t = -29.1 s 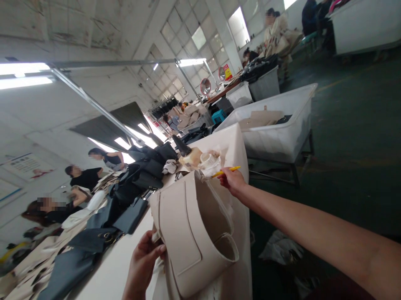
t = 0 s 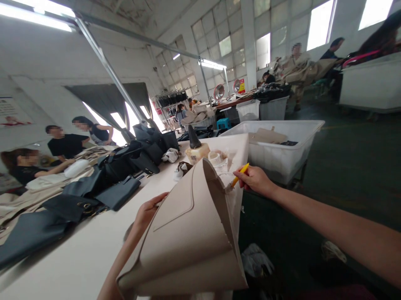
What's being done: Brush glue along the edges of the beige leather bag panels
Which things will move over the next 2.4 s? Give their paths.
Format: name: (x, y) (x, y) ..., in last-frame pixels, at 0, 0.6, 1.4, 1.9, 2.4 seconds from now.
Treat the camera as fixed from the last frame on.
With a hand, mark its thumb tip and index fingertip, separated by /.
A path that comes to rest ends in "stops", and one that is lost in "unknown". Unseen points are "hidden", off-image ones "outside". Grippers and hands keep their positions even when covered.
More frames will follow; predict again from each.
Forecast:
yellow-handled glue brush: (238, 177) (237, 179) (246, 197) (233, 177) (237, 178)
right hand: (233, 172)/(238, 181) (231, 174)/(239, 182) (238, 191)/(244, 199) (230, 179)/(230, 179) (233, 175)/(236, 181)

